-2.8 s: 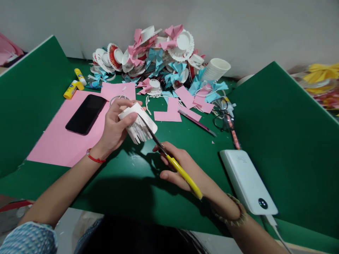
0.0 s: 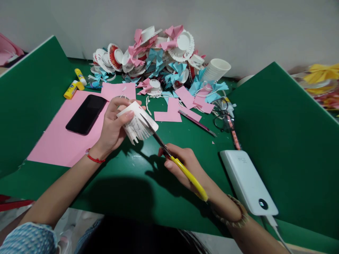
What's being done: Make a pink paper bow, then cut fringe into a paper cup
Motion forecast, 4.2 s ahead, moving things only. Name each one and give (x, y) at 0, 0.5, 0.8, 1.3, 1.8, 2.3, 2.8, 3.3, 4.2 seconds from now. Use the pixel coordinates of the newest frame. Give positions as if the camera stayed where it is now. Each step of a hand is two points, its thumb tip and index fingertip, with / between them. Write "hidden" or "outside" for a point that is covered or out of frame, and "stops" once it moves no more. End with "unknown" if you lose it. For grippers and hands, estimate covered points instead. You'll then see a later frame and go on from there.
yellow-handled scissors: (174, 158) (174, 158) (174, 158) (174, 159) (173, 159) (173, 159) (173, 159) (172, 159) (168, 154)
right hand: (162, 161)/(161, 161) (160, 160)/(163, 162) (159, 160)/(164, 164) (158, 160)/(165, 164) (157, 163)/(162, 163) (156, 160)/(166, 165) (155, 159)/(167, 166) (156, 157)/(167, 166) (155, 165)/(157, 155)

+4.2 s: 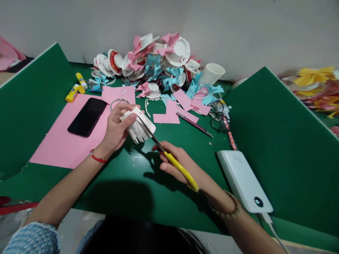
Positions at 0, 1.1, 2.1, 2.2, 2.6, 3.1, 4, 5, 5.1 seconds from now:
left hand: (136, 114)/(129, 110) (131, 111)/(125, 106) (135, 114)/(127, 109) (135, 114)/(127, 109) (135, 114)/(128, 110) (137, 116)/(130, 112) (140, 118)/(135, 115) stops
right hand: (155, 165)/(157, 156) (164, 159)/(156, 151) (158, 157)/(161, 158) (159, 157)/(162, 158) (156, 156)/(163, 159) (155, 157)/(161, 158) (157, 155)/(163, 159) (155, 155)/(162, 159) (156, 160)/(158, 156)

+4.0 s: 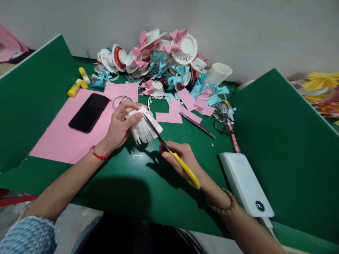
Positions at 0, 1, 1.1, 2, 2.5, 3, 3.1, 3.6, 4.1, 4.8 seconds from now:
white fringed paper cup: (144, 125) (143, 124) (141, 123) (137, 120) (137, 120) (137, 121) stops
left hand: (144, 115)/(138, 111) (143, 115)/(138, 111) (142, 114)/(136, 109) (134, 109)/(128, 104) (135, 109)/(128, 104) (136, 110)/(129, 105) (135, 111)/(129, 106) (135, 110)/(128, 106) (135, 111)/(129, 106) (138, 113)/(131, 108)
right hand: (158, 153)/(164, 158) (157, 154)/(163, 158) (158, 158)/(160, 155) (171, 174)/(157, 154) (170, 171)/(158, 155) (170, 166)/(161, 157) (169, 166)/(161, 157) (166, 163)/(162, 158) (159, 158)/(165, 161) (159, 161)/(160, 159)

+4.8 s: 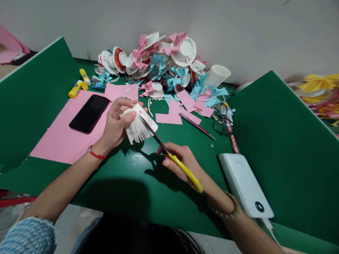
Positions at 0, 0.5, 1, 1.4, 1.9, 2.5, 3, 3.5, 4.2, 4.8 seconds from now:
white fringed paper cup: (139, 123) (140, 124) (140, 124) (140, 124) (140, 124) (140, 124) (132, 118) (135, 119) stops
left hand: (138, 113)/(131, 109) (139, 114)/(132, 110) (140, 114)/(133, 110) (141, 114)/(133, 110) (141, 114)/(133, 110) (140, 114)/(133, 110) (132, 107)/(124, 102) (135, 111)/(127, 104) stops
right hand: (159, 161)/(160, 159) (159, 157)/(165, 163) (157, 158)/(165, 163) (156, 157)/(165, 163) (157, 155)/(166, 163) (156, 154)/(165, 162) (168, 173)/(156, 155) stops

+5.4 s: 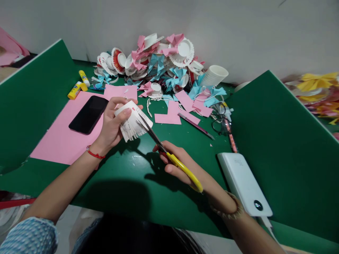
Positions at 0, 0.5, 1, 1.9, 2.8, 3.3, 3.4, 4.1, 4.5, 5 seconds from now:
white fringed paper cup: (133, 121) (133, 120) (134, 120) (134, 122) (135, 123) (135, 123) (135, 123) (136, 123) (140, 128) (140, 128)
left hand: (133, 111)/(126, 105) (132, 111)/(125, 104) (133, 112)/(126, 105) (132, 112)/(126, 107) (133, 113)/(127, 109) (133, 114)/(127, 109) (133, 114)/(127, 109) (134, 113)/(127, 109) (139, 117)/(132, 113) (140, 118)/(133, 114)
right hand: (167, 170)/(157, 156) (167, 169)/(157, 156) (165, 169)/(157, 156) (166, 166)/(157, 159) (162, 163)/(159, 161) (158, 160)/(162, 163) (158, 159)/(162, 163) (155, 160)/(165, 165) (158, 159)/(157, 161) (158, 157)/(163, 164)

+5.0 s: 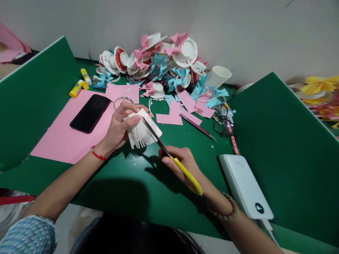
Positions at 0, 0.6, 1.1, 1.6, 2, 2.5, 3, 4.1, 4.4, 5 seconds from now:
white fringed paper cup: (142, 128) (142, 127) (143, 128) (140, 124) (133, 117) (136, 120) (137, 120) (137, 121) (138, 121) (140, 125)
left hand: (143, 118)/(136, 113) (143, 117)/(136, 113) (143, 117)/(137, 113) (140, 113)/(132, 109) (130, 104)/(122, 101) (134, 109)/(127, 103) (135, 110)/(128, 104) (137, 112)/(129, 107) (136, 112)/(129, 106) (141, 115)/(133, 111)
right hand: (159, 158)/(165, 165) (157, 159)/(165, 165) (156, 158)/(164, 164) (161, 170)/(155, 153) (170, 176)/(155, 154) (170, 174)/(156, 155) (169, 169)/(158, 158) (163, 161)/(162, 162) (161, 160)/(164, 164) (160, 159)/(163, 165)

